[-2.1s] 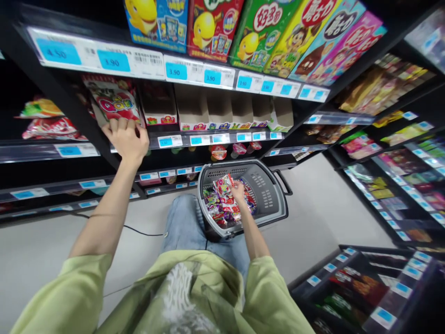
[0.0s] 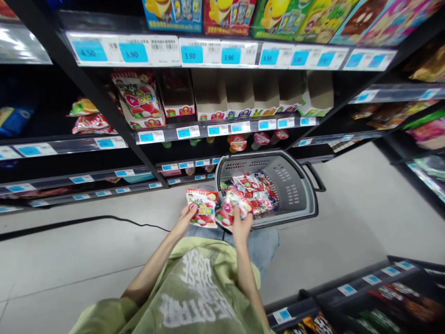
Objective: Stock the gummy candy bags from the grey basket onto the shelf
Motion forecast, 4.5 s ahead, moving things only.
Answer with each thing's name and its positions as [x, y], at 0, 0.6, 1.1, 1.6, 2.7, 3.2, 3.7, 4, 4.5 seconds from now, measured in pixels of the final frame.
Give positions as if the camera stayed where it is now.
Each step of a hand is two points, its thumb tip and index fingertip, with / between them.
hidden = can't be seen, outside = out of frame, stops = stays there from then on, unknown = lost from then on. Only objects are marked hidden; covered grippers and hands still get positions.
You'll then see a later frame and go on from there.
red gummy candy bag: [202, 208] [207, 213] [200, 210] hidden [147, 105] [148, 107] [142, 107] [136, 102] [134, 98]
red gummy candy bag: [233, 210] [218, 205] [209, 203] hidden hidden hidden hidden hidden hidden
left hand: [198, 204]/[199, 206] [199, 209]/[198, 203] [191, 201]/[191, 206] [156, 175]/[164, 167] [154, 137]/[149, 126] [155, 136]/[150, 123] [157, 138]/[151, 125] [157, 139]/[151, 128] [159, 132]/[149, 117]
right hand: [237, 207]/[236, 206] [202, 214]/[208, 207] [188, 224]/[196, 210] unknown

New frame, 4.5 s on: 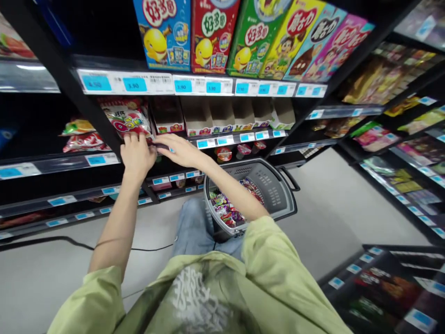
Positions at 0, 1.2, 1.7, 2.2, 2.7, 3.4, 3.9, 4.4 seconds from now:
purple gummy candy bag: hidden hidden hidden hidden [236, 197] [230, 182] [229, 192] [230, 197]
left hand: [153, 147]/[144, 134] [228, 208]/[227, 203] [226, 208]/[223, 202] [227, 203]/[225, 201] [235, 196]/[233, 194] [226, 180]/[227, 173] [227, 185]/[228, 178] [231, 185]/[229, 179]
right hand: [160, 151]/[155, 144] [234, 214]/[235, 211] [227, 217]/[227, 213] [229, 214]/[229, 211] [227, 208]/[241, 196] unknown

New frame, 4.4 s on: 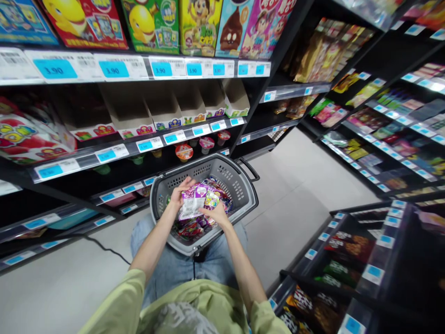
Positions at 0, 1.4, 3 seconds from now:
purple gummy candy bag: [192, 202] [198, 185] [210, 200]
purple gummy candy bag: [213, 199] [222, 199] [214, 196]
left hand: [190, 188]/[189, 182] [193, 178]/[200, 181] [209, 209]/[208, 194]
right hand: [199, 209]/[203, 200] [228, 193]/[218, 192] unknown

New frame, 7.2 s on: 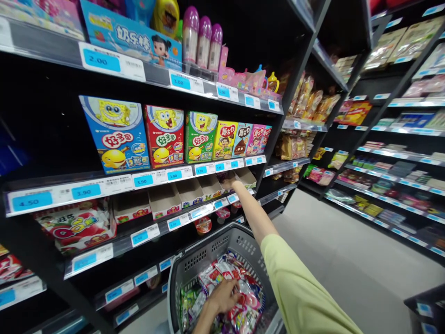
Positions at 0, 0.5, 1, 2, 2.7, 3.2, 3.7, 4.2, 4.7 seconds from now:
purple gummy candy bag: hidden hidden hidden hidden hidden hidden [253, 293] [265, 286] [280, 287]
purple gummy candy bag: hidden hidden hidden hidden hidden hidden [233, 277] [243, 273] [237, 269]
left hand: [237, 295]/[240, 291] [234, 300]/[235, 298] [230, 297]/[226, 288] [227, 310]/[222, 302] [228, 312]/[224, 309] [241, 302]/[237, 302] [244, 281]/[239, 279] [252, 297]/[248, 289] [241, 269]/[239, 266]

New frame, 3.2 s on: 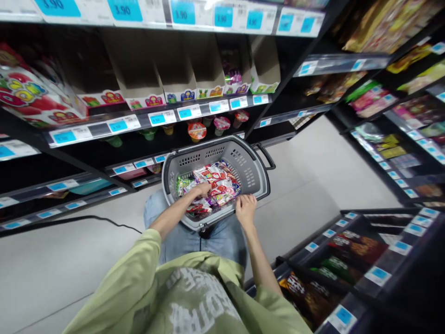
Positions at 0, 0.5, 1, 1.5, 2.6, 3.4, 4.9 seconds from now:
purple gummy candy bag: hidden [226, 186] [238, 183] [250, 186] [232, 174] [240, 176] [224, 179]
purple gummy candy bag: hidden [212, 175] [222, 173] [218, 170] hidden [205, 163] [220, 180]
left hand: [217, 189]/[215, 189] [220, 178]/[218, 176] [224, 187]/[224, 183] [221, 171]/[221, 169] unknown
right hand: [238, 198]/[235, 200] [224, 189]/[230, 183] [238, 183]/[241, 180] [254, 187]/[256, 186] [237, 182]/[235, 184] [243, 187]/[240, 188] [221, 187]/[227, 172]

